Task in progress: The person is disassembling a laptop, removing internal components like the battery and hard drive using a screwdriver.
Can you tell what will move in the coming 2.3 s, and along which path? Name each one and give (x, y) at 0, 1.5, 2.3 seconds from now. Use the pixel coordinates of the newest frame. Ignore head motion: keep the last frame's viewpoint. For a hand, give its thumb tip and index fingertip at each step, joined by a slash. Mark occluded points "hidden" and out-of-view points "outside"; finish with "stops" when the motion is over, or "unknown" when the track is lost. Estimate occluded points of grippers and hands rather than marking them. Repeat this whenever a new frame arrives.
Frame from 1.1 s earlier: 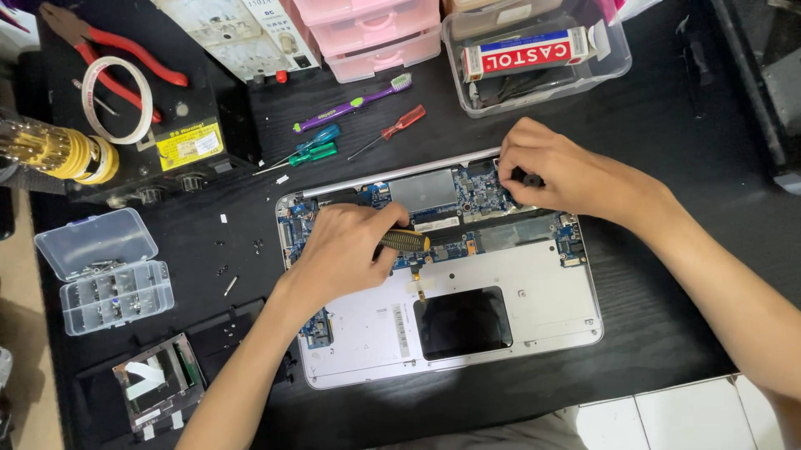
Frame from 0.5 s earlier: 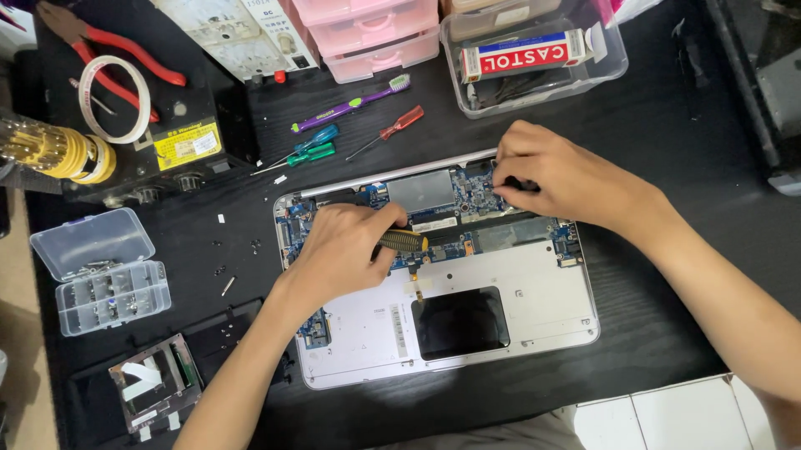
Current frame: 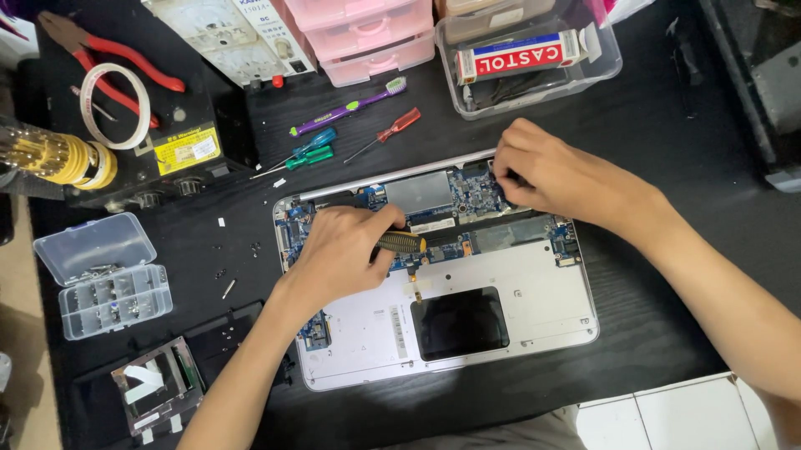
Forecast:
right hand: (502, 182)/(511, 183) (503, 166)/(503, 169) (504, 174)/(501, 179)

